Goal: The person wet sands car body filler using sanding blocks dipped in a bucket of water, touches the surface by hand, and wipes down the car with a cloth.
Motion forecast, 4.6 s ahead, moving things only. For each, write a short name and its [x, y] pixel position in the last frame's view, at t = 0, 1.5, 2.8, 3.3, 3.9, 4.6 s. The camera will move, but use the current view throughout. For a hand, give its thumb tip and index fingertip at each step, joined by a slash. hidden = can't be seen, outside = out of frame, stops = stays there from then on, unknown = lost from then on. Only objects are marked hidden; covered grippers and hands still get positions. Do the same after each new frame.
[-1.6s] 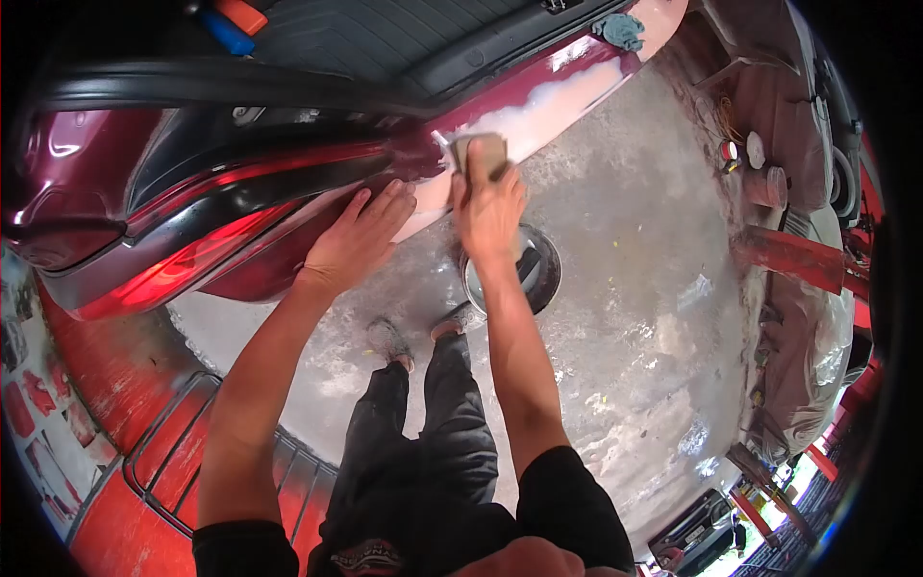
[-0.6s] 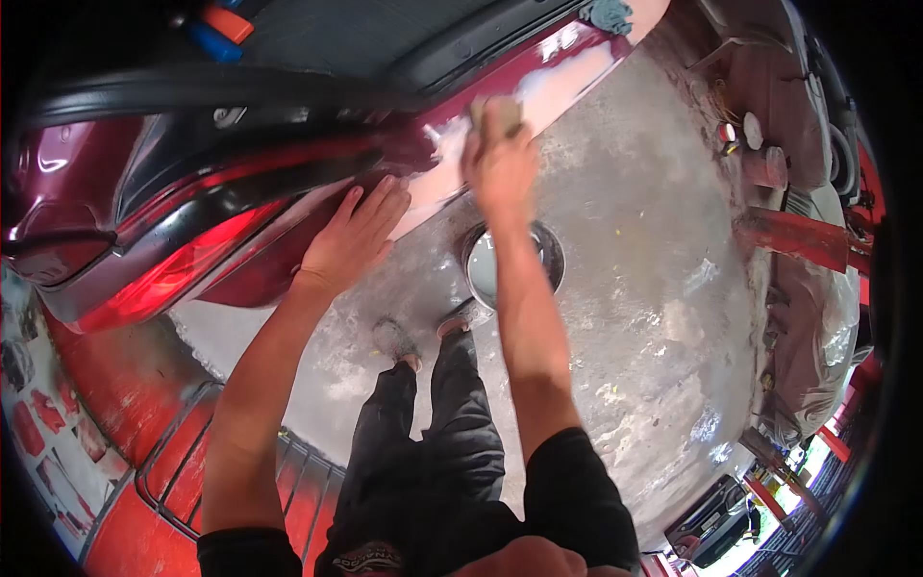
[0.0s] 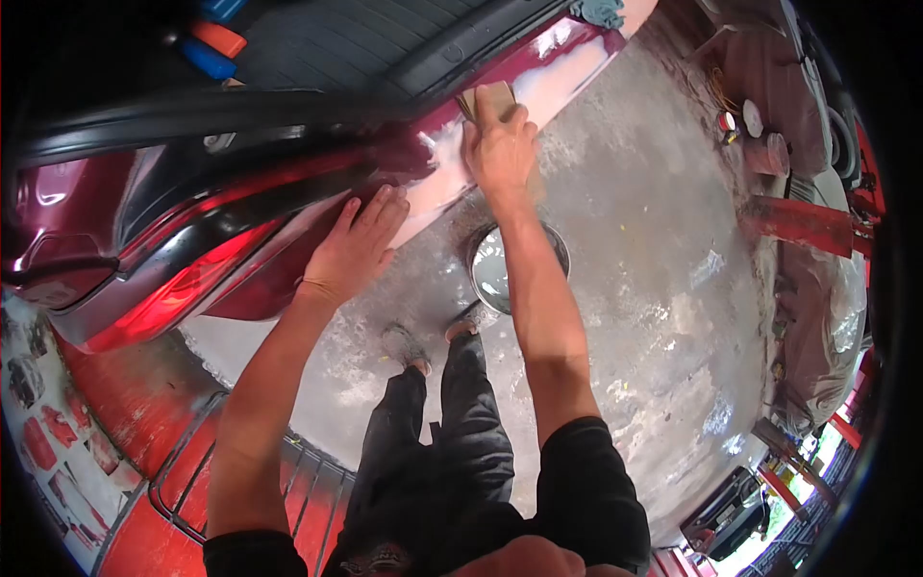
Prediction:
wooden sanding block with sandpaper: [503, 133] [481, 169] [507, 152] [529, 122] [499, 162] [531, 122]
right hand: [466, 132]/[478, 94] [444, 168]/[451, 127] [473, 140]/[483, 105] [493, 108]/[512, 81] [459, 155]/[467, 116] [502, 109]/[513, 78]

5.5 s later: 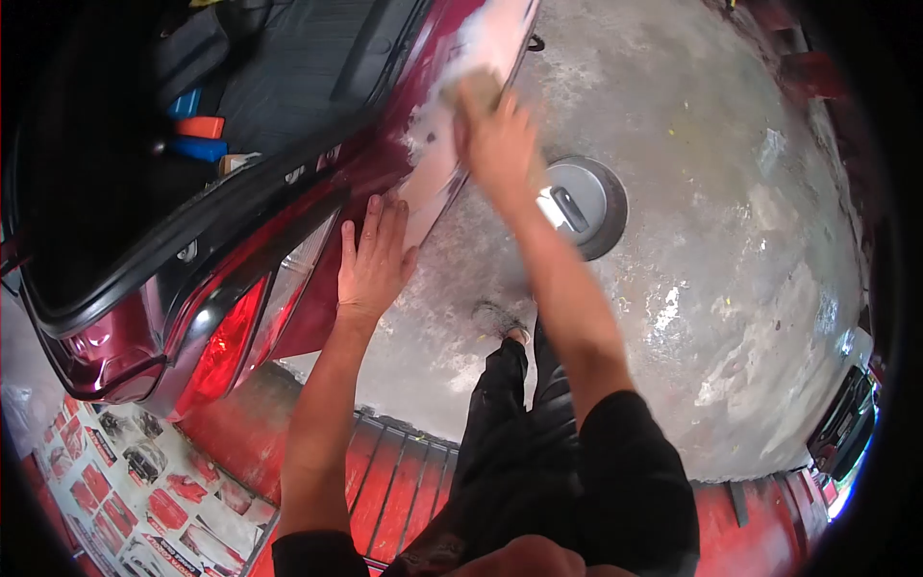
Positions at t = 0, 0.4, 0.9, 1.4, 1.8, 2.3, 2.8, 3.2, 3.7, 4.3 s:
wooden sanding block with sandpaper: [498, 127] [492, 147] [487, 185] [498, 167] [504, 99] [541, 262] [561, 272] [519, 293] [478, 274] [469, 205]
right hand: [461, 119]/[463, 83] [461, 135]/[460, 95] [458, 175]/[456, 135] [467, 166]/[453, 128] [473, 94]/[464, 60] [535, 237]/[544, 213] [556, 249]/[566, 226] [516, 272]/[528, 243] [459, 251]/[483, 210] [442, 183]/[465, 147]

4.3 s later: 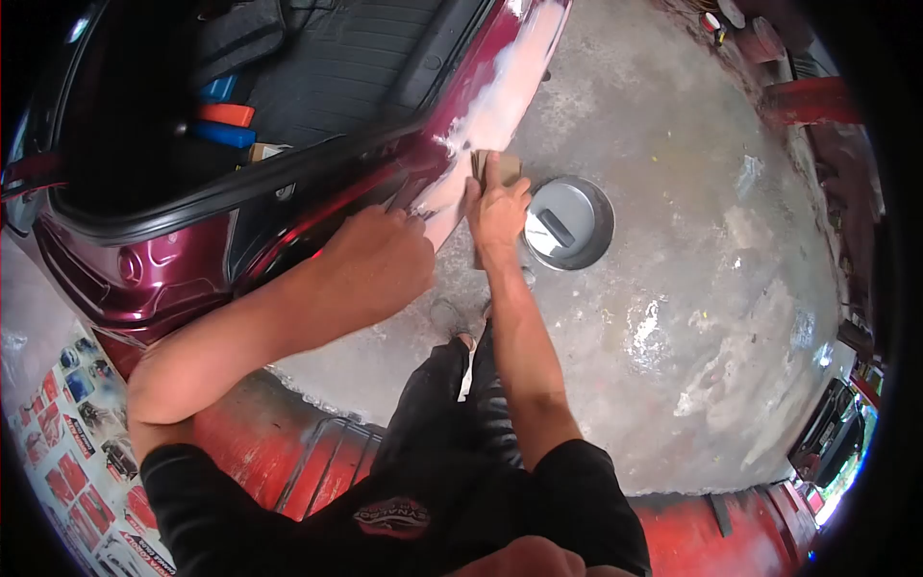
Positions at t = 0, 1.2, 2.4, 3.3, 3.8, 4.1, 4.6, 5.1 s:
wooden sanding block with sandpaper: [493, 202] [505, 245] [466, 256] [465, 232] [503, 196] [502, 204] [463, 244] [475, 228]
left hand: [412, 275]/[397, 260] [450, 252]/[467, 175] [494, 245]/[472, 151] [419, 336]/[421, 312] [417, 311]/[423, 295] [419, 307]/[421, 297] [406, 317]/[409, 309] [400, 323]/[407, 313]
right hand: [472, 182]/[493, 154] [568, 214]/[504, 176] [553, 232]/[498, 198] [438, 227]/[453, 193] [466, 191]/[481, 160] [465, 196]/[477, 162] [426, 233]/[445, 198] [440, 222]/[454, 185]

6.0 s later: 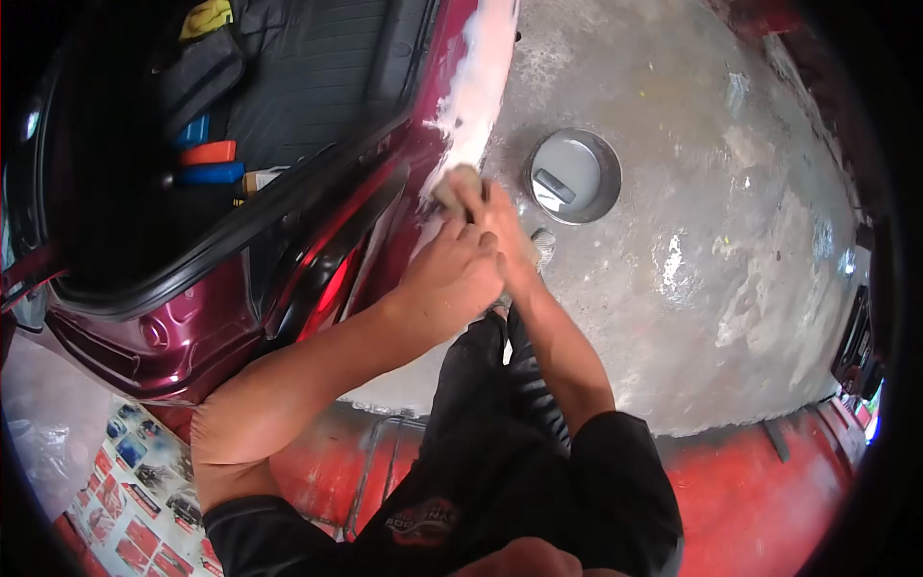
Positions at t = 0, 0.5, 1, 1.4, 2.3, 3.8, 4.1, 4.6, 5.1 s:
wooden sanding block with sandpaper: [480, 216] [502, 181] [535, 189] [474, 215] [502, 169] [495, 175] [496, 172] [485, 204] [495, 165]
left hand: [471, 273]/[478, 263] [449, 307]/[452, 291] [447, 296]/[448, 278] [454, 299]/[455, 280] [454, 316]/[460, 289] [453, 315]/[452, 302] [451, 312]/[455, 300] [459, 302]/[464, 278] [458, 311]/[461, 295]
right hand: [450, 210]/[449, 172] [466, 186]/[473, 149] [507, 180]/[519, 151] [449, 206]/[457, 167] [464, 154]/[485, 127] [464, 163]/[481, 130] [466, 152]/[485, 117] [453, 194]/[474, 156] [462, 157]/[480, 118]

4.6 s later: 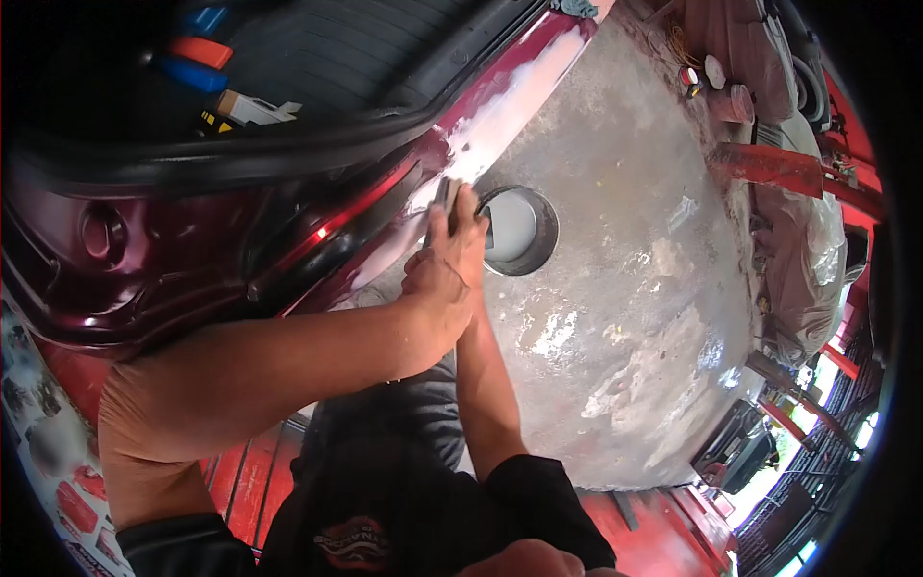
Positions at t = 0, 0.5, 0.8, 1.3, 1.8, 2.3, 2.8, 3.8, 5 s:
wooden sanding block with sandpaper: [459, 231] [482, 201] [479, 204] [462, 220] [485, 210] [473, 217] [472, 232] [460, 247] [463, 231]
left hand: [419, 316]/[428, 294] [415, 325]/[420, 310] [420, 330]/[417, 321] [444, 292]/[438, 282] [425, 328]/[424, 318] [421, 318]/[424, 307] [419, 320]/[419, 311] [422, 322]/[421, 308] [419, 331]/[419, 318]
right hand: [435, 209]/[467, 183] [457, 180]/[489, 153] [457, 180]/[487, 151] [453, 183]/[477, 161] [469, 186]/[497, 158] [457, 190]/[490, 165] [452, 210]/[482, 178] [445, 221]/[477, 194] [447, 209]/[475, 185]

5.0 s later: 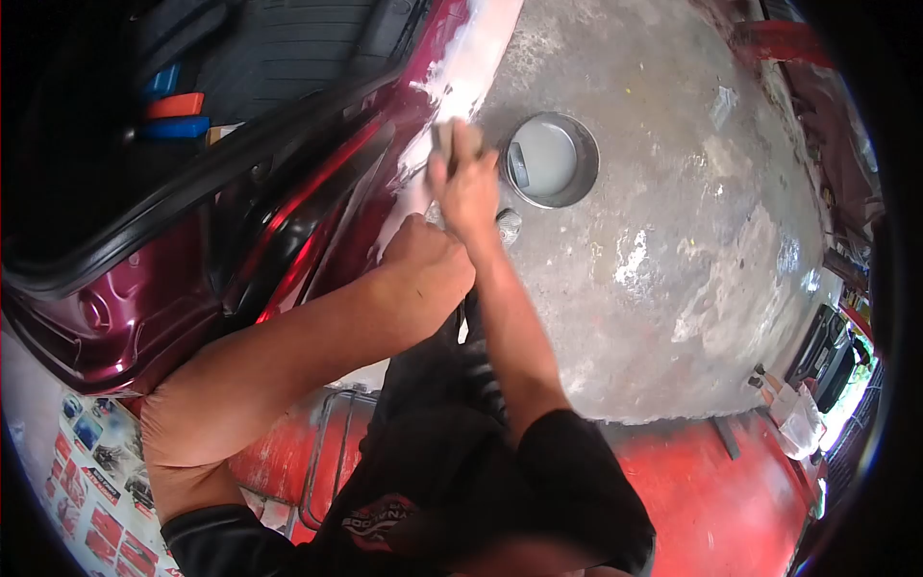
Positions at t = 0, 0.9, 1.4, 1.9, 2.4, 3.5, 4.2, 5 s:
wooden sanding block with sandpaper: [461, 173] [467, 170] [533, 194] [582, 258] [607, 269] [552, 199] [549, 189] [532, 218]
light blue cloth: hidden hidden hidden hidden hidden [582, 141] [568, 157] [480, 82]
left hand: [428, 295]/[427, 281] [429, 261]/[418, 235] [437, 207]/[437, 146] [490, 126]/[475, 70] [445, 224]/[438, 168] [565, 137]/[557, 128] [564, 154]/[553, 154] [477, 107]/[484, 74]
right hand: [435, 157]/[457, 122] [440, 160]/[459, 117] [527, 170]/[539, 150] [567, 251]/[586, 224] [594, 256]/[612, 226] [567, 181]/[560, 182] [569, 164]/[553, 163] [534, 185]/[526, 183]

